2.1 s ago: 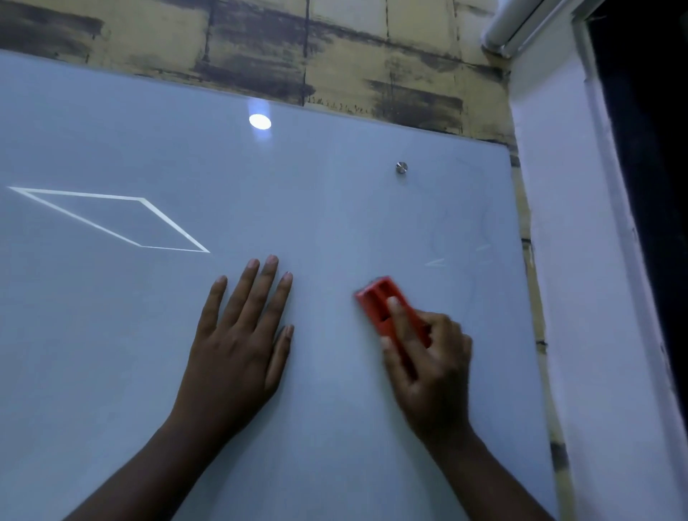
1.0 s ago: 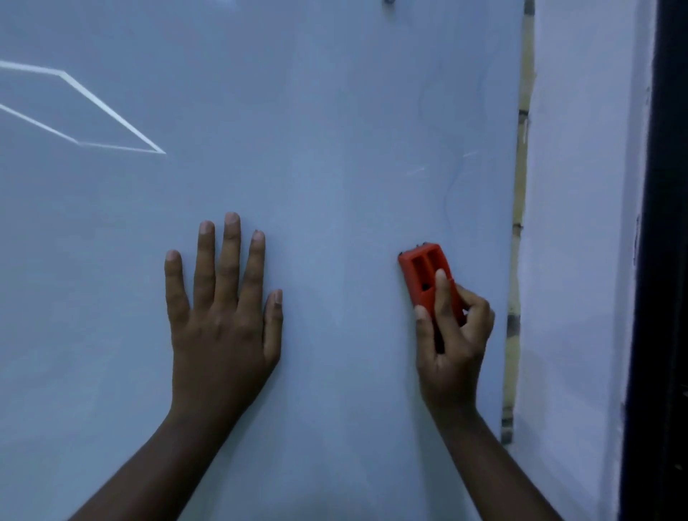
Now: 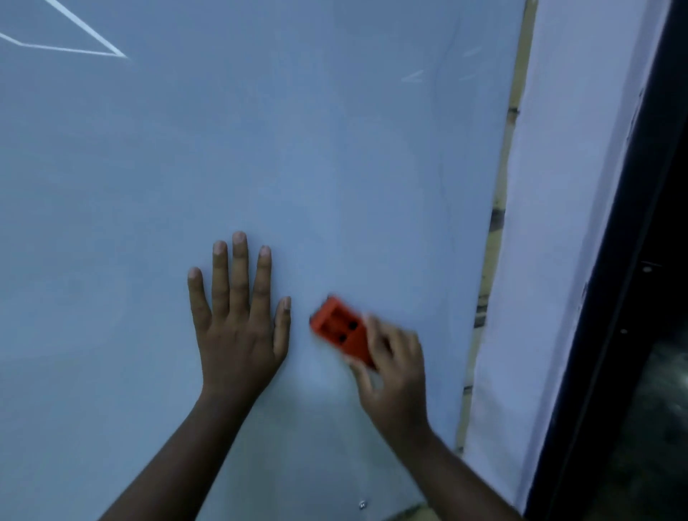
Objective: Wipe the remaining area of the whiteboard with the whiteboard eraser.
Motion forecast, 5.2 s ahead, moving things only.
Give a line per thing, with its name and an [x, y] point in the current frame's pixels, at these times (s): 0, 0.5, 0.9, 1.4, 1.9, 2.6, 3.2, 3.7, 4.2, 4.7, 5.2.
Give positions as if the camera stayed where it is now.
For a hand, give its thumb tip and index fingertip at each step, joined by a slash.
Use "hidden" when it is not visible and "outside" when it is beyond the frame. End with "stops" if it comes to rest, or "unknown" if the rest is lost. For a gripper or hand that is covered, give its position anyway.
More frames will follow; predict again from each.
red whiteboard eraser: [353, 335] [369, 358] [340, 450] [356, 349] [319, 145] outside outside outside outside outside outside
left hand: [278, 295]/[250, 249] [289, 343]/[265, 302] [286, 392]/[265, 351] [269, 386]/[269, 345] [207, 138]/[198, 71] outside outside outside outside outside outside
right hand: [354, 368]/[370, 327] [364, 378]/[384, 337] [338, 475]/[347, 427] [348, 358]/[370, 314] [319, 172]/[316, 116] outside outside outside outside outside [408, 2]/outside

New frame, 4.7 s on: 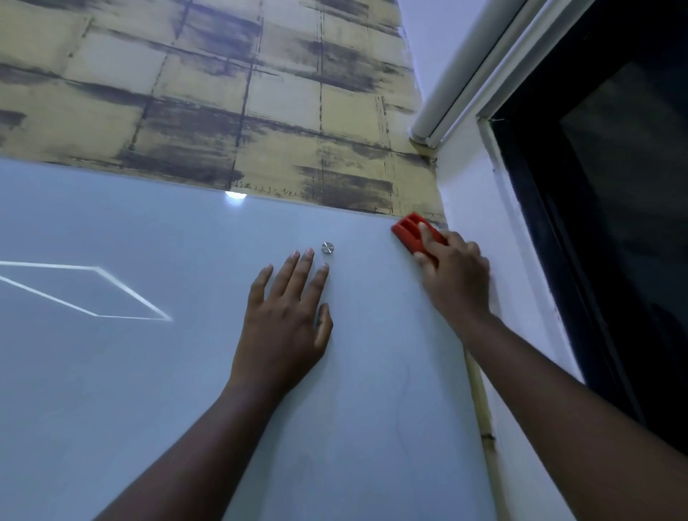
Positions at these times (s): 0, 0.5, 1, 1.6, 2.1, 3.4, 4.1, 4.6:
red whiteboard eraser: [423, 241] [353, 328] [439, 319] [385, 448] [462, 458] outside outside outside
left hand: [319, 304]/[312, 265] [315, 340]/[305, 291] [312, 359]/[302, 305] [312, 437]/[299, 375] [309, 504]/[292, 434] outside outside outside
right hand: [423, 252]/[428, 221] [362, 366]/[362, 313] [441, 339]/[450, 298] [401, 481]/[392, 426] [442, 486]/[470, 446] outside outside outside

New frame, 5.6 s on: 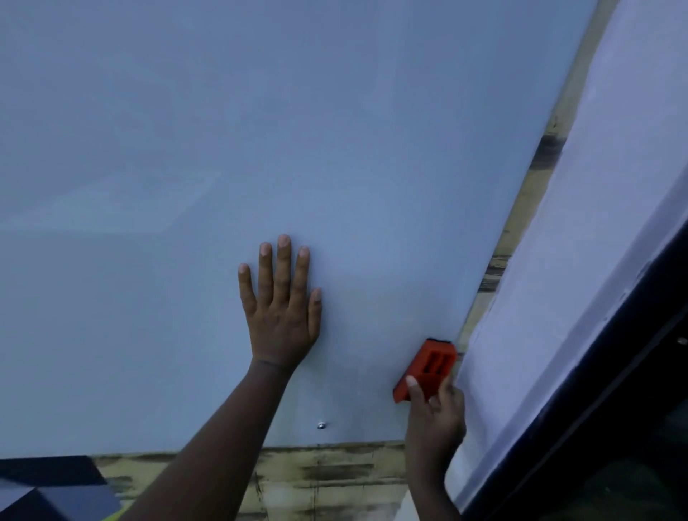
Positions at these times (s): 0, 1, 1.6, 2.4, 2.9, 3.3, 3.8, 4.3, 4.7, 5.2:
red whiteboard eraser: [426, 372] [405, 328] [363, 430] [398, 340] [240, 390] [244, 431] [291, 507] outside outside outside
left hand: [311, 285]/[293, 246] [317, 311]/[297, 274] [318, 315]/[300, 279] [312, 334]/[301, 296] [180, 384]/[177, 351] [171, 412]/[177, 374] [169, 478]/[176, 427] outside/[139, 519] outside outside
right hand: [411, 380]/[436, 372] [412, 325]/[406, 326] [365, 422]/[364, 432] [384, 342]/[428, 334] [242, 408]/[237, 372] [253, 439]/[241, 419] outside/[301, 503] outside outside outside

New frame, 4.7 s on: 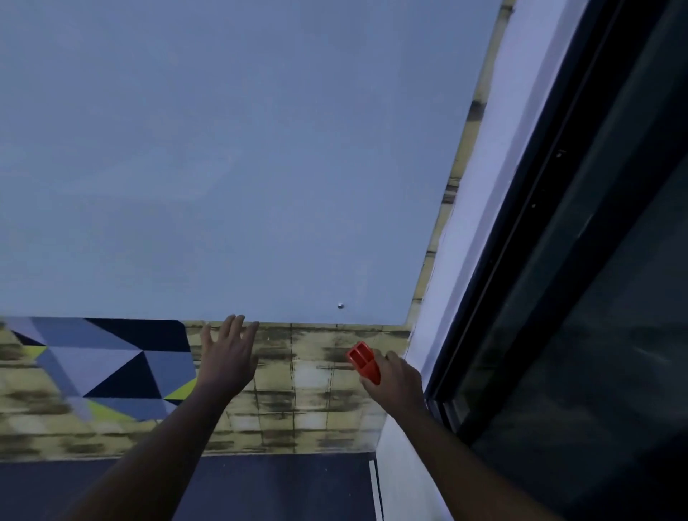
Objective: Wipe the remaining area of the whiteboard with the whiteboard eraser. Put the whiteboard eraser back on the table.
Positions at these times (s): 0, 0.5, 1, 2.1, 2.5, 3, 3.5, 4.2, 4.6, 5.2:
red whiteboard eraser: [367, 364] [364, 385] [340, 343] [328, 322] [367, 316] [379, 340] [296, 361] outside outside hidden
left hand: [244, 386]/[242, 347] [238, 408]/[236, 364] [256, 312]/[282, 277] [267, 291]/[306, 256] [303, 311]/[304, 268] [263, 345]/[248, 299] [154, 398]/[113, 347] unknown
right hand: [364, 376]/[375, 352] [359, 383]/[368, 390] [340, 337]/[342, 347] [332, 318]/[332, 328] [368, 311]/[377, 315] [372, 338]/[390, 332] [284, 380]/[303, 347] outside outside unknown

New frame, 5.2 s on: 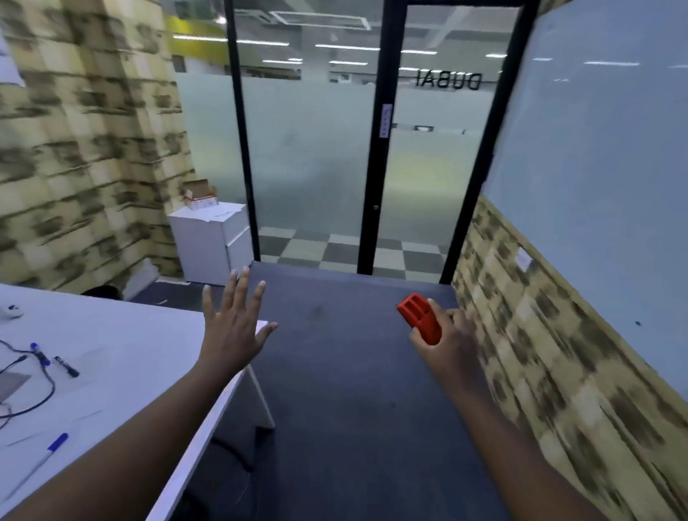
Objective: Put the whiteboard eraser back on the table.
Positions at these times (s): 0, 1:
red whiteboard eraser: [421, 319] [235, 315]
left hand: [267, 333]/[252, 290] [219, 335]/[203, 326]
right hand: [408, 333]/[426, 304] [231, 319]/[238, 306]

